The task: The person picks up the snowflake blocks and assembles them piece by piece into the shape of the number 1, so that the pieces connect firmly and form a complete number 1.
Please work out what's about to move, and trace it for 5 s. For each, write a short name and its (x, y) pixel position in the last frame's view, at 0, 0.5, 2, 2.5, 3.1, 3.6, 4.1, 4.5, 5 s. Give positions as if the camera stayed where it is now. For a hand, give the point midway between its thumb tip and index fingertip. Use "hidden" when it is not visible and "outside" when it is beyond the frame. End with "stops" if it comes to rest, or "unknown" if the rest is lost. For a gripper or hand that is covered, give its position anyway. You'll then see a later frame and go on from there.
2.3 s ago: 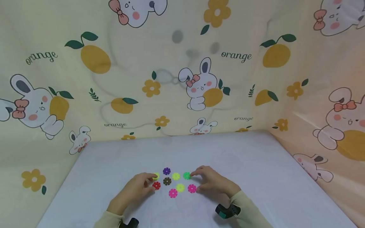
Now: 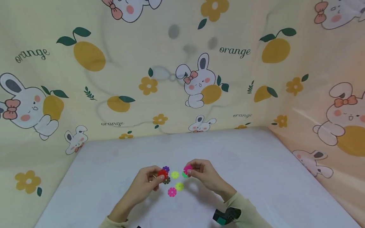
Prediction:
red snowflake block: (163, 174) (167, 174) (168, 176) (169, 178) (169, 179) (169, 178) (167, 179) (167, 182) (161, 179)
pink snowflake block: (188, 170) (183, 173) (177, 175) (177, 177) (176, 178) (175, 177) (174, 179) (174, 180) (168, 177)
left hand: (170, 175) (173, 174) (175, 175) (175, 177) (177, 178) (176, 176) (178, 177) (179, 181) (174, 178)
right hand: (189, 170) (184, 171) (180, 175) (182, 176) (181, 178) (180, 176) (179, 177) (178, 179) (181, 172)

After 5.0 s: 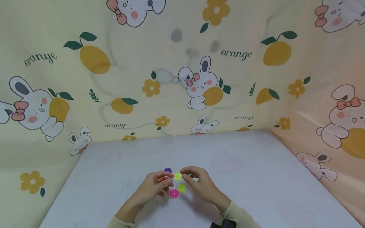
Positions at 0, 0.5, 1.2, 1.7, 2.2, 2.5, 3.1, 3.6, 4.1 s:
yellow snowflake block: (182, 188) (182, 188) (183, 188) (183, 185) (182, 177) (183, 175) (183, 173) (182, 174) (180, 174)
right hand: (183, 174) (182, 185) (185, 189) (185, 184) (186, 176) stops

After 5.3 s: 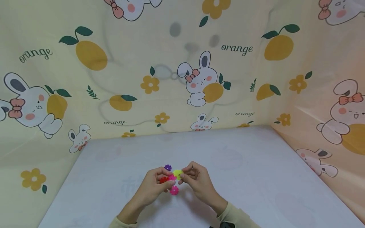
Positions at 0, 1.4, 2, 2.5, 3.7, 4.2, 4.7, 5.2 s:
pink snowflake block: (171, 179) (172, 179) (170, 179) (169, 180) (162, 176) stops
yellow snowflake block: (178, 174) (178, 174) (176, 176) (175, 177) (169, 174) stops
right hand: (185, 174) (183, 172) (183, 174) (183, 175) (192, 173) (191, 178) (187, 169) (186, 169)

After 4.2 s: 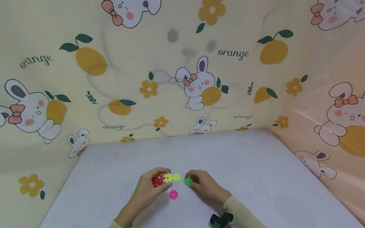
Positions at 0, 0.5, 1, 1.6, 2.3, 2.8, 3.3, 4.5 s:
green snowflake block: (188, 181) (185, 175) (183, 174) (183, 173) (181, 174) (180, 175) (178, 177) (175, 179)
right hand: (190, 181) (186, 172) (185, 172) (185, 173) (184, 173) (183, 173) (183, 176) (179, 177)

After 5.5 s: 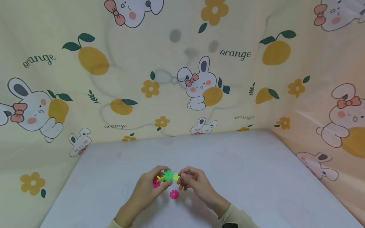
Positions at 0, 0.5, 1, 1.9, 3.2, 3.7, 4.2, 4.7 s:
pink snowflake block: (174, 194) (174, 194) (174, 194) (177, 195) (184, 173) (181, 174) (179, 175) (179, 178)
left hand: (175, 177) (170, 173) (171, 173) (171, 174) (179, 180) (179, 181) (178, 181) (178, 184)
right hand: (182, 175) (178, 185) (177, 192) (179, 193) (187, 171) (185, 173) (184, 174) (184, 176)

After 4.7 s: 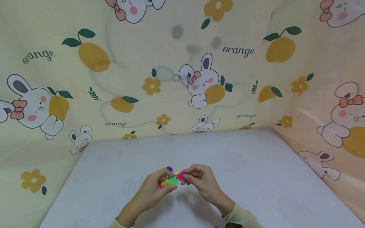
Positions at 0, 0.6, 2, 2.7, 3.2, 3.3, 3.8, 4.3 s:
yellow snowflake block: (165, 183) (165, 183) (166, 184) (166, 183) (165, 184) (165, 184) (160, 183) (154, 178)
green snowflake block: (173, 181) (173, 181) (173, 181) (172, 181) (171, 181) (171, 181) (165, 179) (159, 174)
pink snowflake block: (181, 177) (180, 176) (179, 177) (180, 177) (178, 179) (178, 178) (172, 175) (166, 170)
left hand: (180, 183) (179, 182) (180, 182) (181, 178) (181, 179) (181, 179) (177, 176) (170, 171)

